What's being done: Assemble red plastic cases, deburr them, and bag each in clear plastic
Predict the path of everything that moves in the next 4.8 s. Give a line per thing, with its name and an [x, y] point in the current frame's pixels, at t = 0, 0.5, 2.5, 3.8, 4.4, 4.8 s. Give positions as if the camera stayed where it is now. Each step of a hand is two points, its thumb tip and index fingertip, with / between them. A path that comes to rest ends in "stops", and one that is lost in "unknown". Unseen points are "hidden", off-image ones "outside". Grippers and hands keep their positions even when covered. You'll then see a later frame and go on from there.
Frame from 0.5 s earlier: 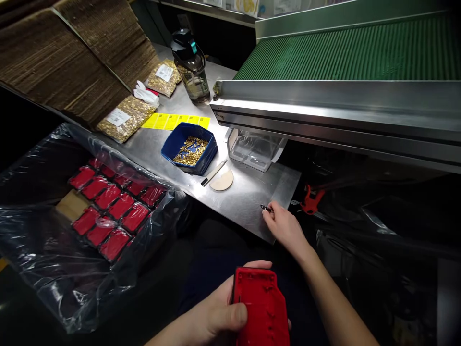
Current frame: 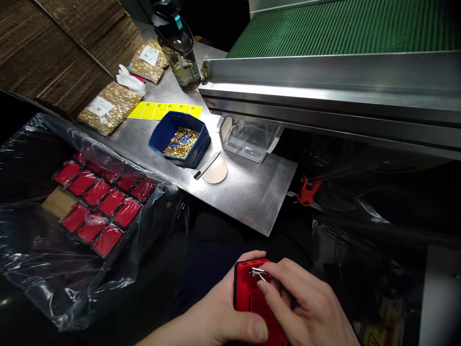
red plastic case with black trim: [258, 300] [257, 301] [254, 299] [259, 303] [235, 308] [239, 270]
small metal clippers: [259, 273] [255, 273] [258, 292] [279, 268] [267, 189] [263, 190]
left hand: [266, 341]/[265, 257] [270, 341]/[265, 259] outside/[264, 258] [256, 327]/[264, 258] [200, 282]/[262, 261] [210, 253]/[254, 250]
right hand: [266, 287]/[257, 281] [268, 284]/[257, 282] [255, 301]/[257, 315] [278, 276]/[278, 281] [263, 191]/[267, 188] [277, 219]/[271, 213]

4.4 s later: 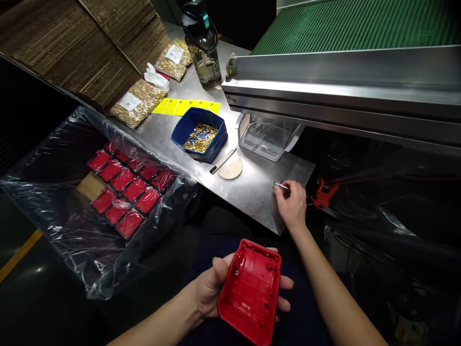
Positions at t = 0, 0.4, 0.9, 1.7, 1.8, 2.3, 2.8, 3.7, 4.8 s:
red plastic case with black trim: [250, 291] [254, 259] [253, 255] [255, 254] [255, 253] [267, 253] [271, 264] [269, 253] [226, 244]
left hand: [220, 263]/[276, 254] [228, 239]/[268, 243] [235, 237]/[270, 241] [238, 236]/[270, 242] [239, 235]/[270, 243] [246, 233]/[254, 215] [267, 292]/[268, 244] [267, 260]/[259, 238] [221, 220]/[241, 226]
right hand: [276, 188]/[280, 186] [294, 214]/[286, 209] [267, 293]/[263, 266] [265, 299]/[264, 270] [262, 298]/[259, 271] [284, 267]/[280, 268] [281, 297]/[275, 270] [288, 239]/[280, 256] [246, 197]/[244, 195]

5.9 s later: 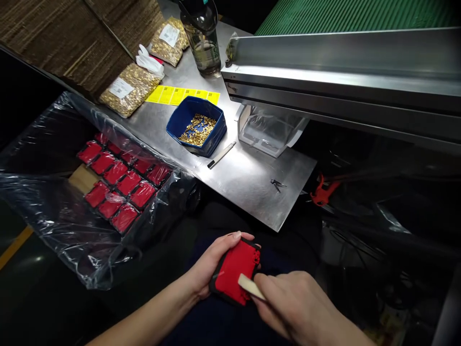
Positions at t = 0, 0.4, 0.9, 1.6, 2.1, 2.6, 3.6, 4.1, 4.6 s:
red plastic case with black trim: [236, 271] [240, 274] [243, 278] [238, 279] [239, 285] [240, 282] [232, 279] [220, 252] [201, 246]
beige half-round pad: [251, 287] [256, 269] [266, 270] [256, 268] [248, 290] [243, 284] [255, 282] [271, 228] [246, 180]
left hand: [241, 234]/[252, 238] [246, 234]/[258, 250] [249, 237]/[259, 250] [241, 236]/[253, 250] [248, 241]/[261, 257] [242, 237]/[256, 257] [237, 238]/[250, 248] [213, 220]/[233, 223] [193, 226]/[213, 221]
right hand: [254, 294]/[260, 298] [258, 287]/[262, 291] [262, 289]/[267, 294] [259, 288]/[264, 295] [255, 308]/[268, 314] [252, 299]/[259, 303] [251, 285]/[256, 290] [268, 220]/[268, 224] [331, 196]/[319, 184]

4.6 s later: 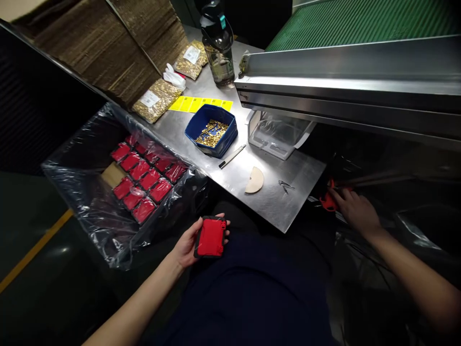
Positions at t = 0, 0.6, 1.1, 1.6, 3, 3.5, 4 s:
red plastic case with black trim: [210, 237] [202, 248] [202, 246] [204, 247] [268, 209] stops
orange air blow gun: [330, 199] [248, 257] [237, 256] [227, 256] [324, 191] [326, 193] [327, 191]
left hand: [204, 218]/[222, 217] [198, 232]/[209, 226] [194, 224]/[210, 224] [199, 231]/[209, 223] [276, 195]/[274, 193] [267, 191]/[264, 190] [286, 124]/[279, 127]
right hand: [343, 201]/[331, 189] [262, 260]/[260, 258] unknown

